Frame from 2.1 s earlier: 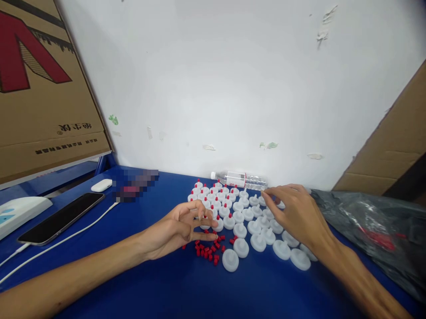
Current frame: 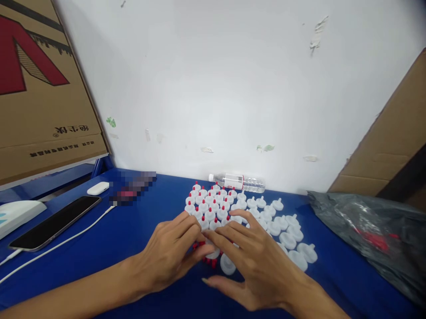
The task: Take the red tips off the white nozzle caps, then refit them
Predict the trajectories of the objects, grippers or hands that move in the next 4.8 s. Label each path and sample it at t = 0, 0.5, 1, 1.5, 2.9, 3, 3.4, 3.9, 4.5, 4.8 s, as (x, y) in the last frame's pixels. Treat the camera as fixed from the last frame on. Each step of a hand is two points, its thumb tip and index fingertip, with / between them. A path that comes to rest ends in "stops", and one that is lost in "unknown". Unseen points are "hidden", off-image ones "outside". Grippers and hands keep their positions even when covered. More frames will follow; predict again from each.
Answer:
white nozzle cap: (213, 253) (211, 258) (216, 249) (254, 215) hidden hidden hidden hidden hidden hidden
white nozzle cap: hidden hidden hidden hidden (222, 243) (222, 250) (250, 212) hidden hidden hidden
white nozzle cap: (215, 225) (215, 225) (215, 225) (215, 225) (215, 225) (215, 225) (215, 225) (215, 225) (211, 227) (206, 229)
left hand: (209, 245)/(199, 247) (208, 248)/(198, 250) (202, 244)/(197, 260) (211, 251)/(211, 257) (209, 244)/(215, 243) (212, 247)/(212, 249) (201, 231)/(196, 247) (205, 247)/(211, 252) (200, 228)/(216, 221) (203, 224)/(206, 225)
right hand: (206, 277)/(203, 240) (195, 282)/(201, 241) (212, 251)/(212, 240) (253, 214)/(248, 212) (214, 252)/(214, 240) (212, 256)/(216, 248) (250, 214)/(242, 207) (259, 253)/(261, 256) (264, 260)/(264, 265) (253, 232)/(255, 241)

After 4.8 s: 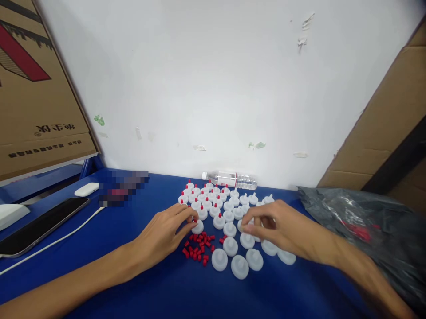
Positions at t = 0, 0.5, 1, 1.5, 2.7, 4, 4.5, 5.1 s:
white nozzle cap: (197, 227) (209, 239) (208, 240) (245, 214) hidden hidden hidden hidden
white nozzle cap: hidden (177, 216) (177, 216) hidden (178, 216) (203, 239) hidden hidden
left hand: (194, 222)/(197, 223) (197, 238)/(196, 241) (194, 240)/(188, 257) (195, 228)/(199, 236) (178, 206)/(169, 218) (192, 238)/(184, 255) (184, 217)/(169, 242) (195, 228)/(204, 230)
right hand: (242, 228)/(245, 237) (199, 248)/(194, 230) (206, 242)/(199, 226) (239, 212)/(239, 213) (235, 230)/(240, 237) (207, 241)/(199, 227) (242, 207)/(226, 198) (245, 204)/(244, 203)

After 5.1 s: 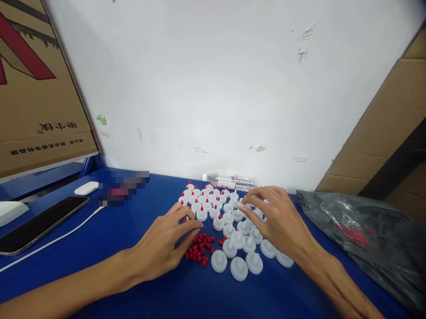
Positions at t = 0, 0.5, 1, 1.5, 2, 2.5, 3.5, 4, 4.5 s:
white nozzle cap: (190, 215) (190, 215) (190, 215) (190, 215) (189, 216) (201, 217) (259, 193) (257, 203) hidden
left hand: (195, 229)/(204, 231) (199, 236)/(204, 233) (199, 240)/(208, 240) (192, 223)/(201, 212) (186, 216)/(192, 206) (193, 225)/(196, 223) (184, 208)/(172, 232) (195, 228)/(206, 228) (201, 241)/(211, 242)
right hand: (245, 206)/(244, 205) (237, 215)/(235, 216) (235, 217)/(234, 218) (237, 215)/(234, 216) (239, 213)/(236, 217) (226, 228)/(222, 205) (256, 201)/(250, 187) (258, 203)/(249, 199) (250, 211)/(255, 217)

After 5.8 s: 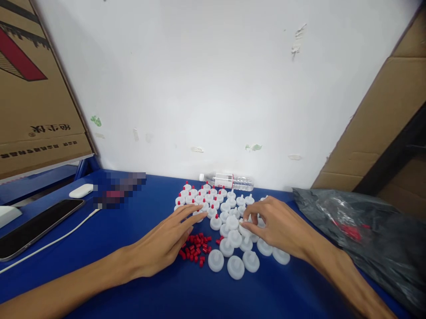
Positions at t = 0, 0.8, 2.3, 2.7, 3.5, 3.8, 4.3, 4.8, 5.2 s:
white nozzle cap: hidden (192, 223) (252, 201) hidden hidden hidden hidden hidden hidden
white nozzle cap: (216, 223) (216, 223) (216, 223) (216, 223) (216, 223) (216, 223) (215, 232) (211, 253) (213, 247)
left hand: (188, 229)/(208, 216) (189, 221)/(197, 216) (194, 233)/(206, 230) (196, 236)/(207, 237) (198, 245)/(209, 246) (198, 240)/(208, 243) (192, 230)/(202, 230) (196, 254)/(196, 252) (191, 242)/(194, 251)
right hand: (244, 222)/(246, 225) (244, 208)/(254, 220) (257, 201)/(257, 201) (257, 208)/(261, 216) (252, 206)/(257, 211) (220, 232)/(213, 217) (212, 236)/(205, 229) (203, 247)/(182, 240) (202, 247)/(185, 233)

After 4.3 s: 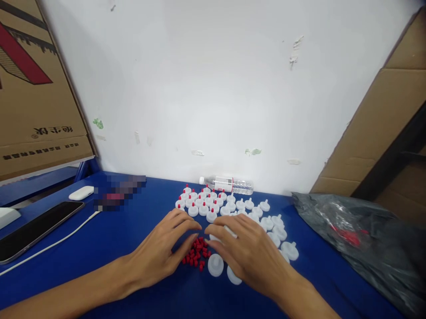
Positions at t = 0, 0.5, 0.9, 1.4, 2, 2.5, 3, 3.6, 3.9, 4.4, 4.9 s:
white nozzle cap: (215, 237) (211, 257) (213, 252) (242, 222) (266, 197) hidden hidden hidden hidden hidden hidden
white nozzle cap: (212, 216) (212, 216) (212, 216) (212, 216) (212, 216) (212, 216) (212, 216) (212, 216) (212, 216) (212, 216) (221, 226)
left hand: (192, 234)/(202, 234) (196, 259)/(196, 256) (192, 246)/(195, 255) (190, 247)/(192, 258) (195, 230)/(198, 236) (196, 235)/(206, 228) (198, 239)/(205, 236) (199, 241)/(208, 239) (199, 244)/(209, 243) (194, 237)/(208, 236) (193, 239)/(204, 232)
right hand: (212, 240)/(206, 233) (203, 251)/(183, 243) (203, 251)/(186, 237) (202, 251)/(182, 243) (268, 196)/(261, 197) (270, 209)/(273, 215) (272, 219)/(274, 224) (235, 218)/(229, 210) (216, 234)/(209, 211) (214, 234)/(208, 218) (224, 225)/(211, 220)

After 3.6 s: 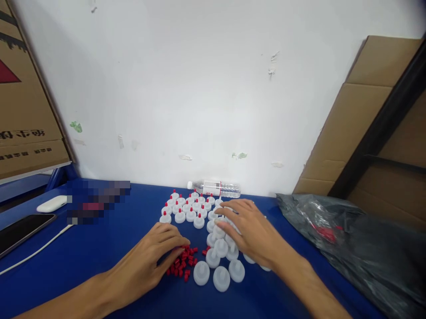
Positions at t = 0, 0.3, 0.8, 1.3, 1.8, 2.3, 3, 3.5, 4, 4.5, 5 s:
white nozzle cap: (199, 222) (199, 222) (199, 222) (206, 232) (188, 258) (199, 265) (244, 208) hidden hidden hidden hidden
left hand: (184, 250)/(193, 247) (184, 253)/(195, 251) (179, 246)/(193, 244) (177, 248)/(189, 240) (175, 254)/(173, 265) (172, 253)/(171, 270) (178, 238)/(185, 240) (176, 240)/(188, 243) (179, 246)/(191, 244) (181, 252)/(193, 251) (166, 213)/(168, 208)
right hand: (220, 223)/(215, 215) (201, 241)/(195, 217) (199, 241)/(194, 224) (209, 231)/(196, 226) (186, 260)/(156, 259) (183, 260)/(163, 258) (237, 204)/(236, 206) (235, 209)/(235, 212) (237, 209)/(237, 213) (235, 211)/(237, 216) (237, 204)/(237, 211)

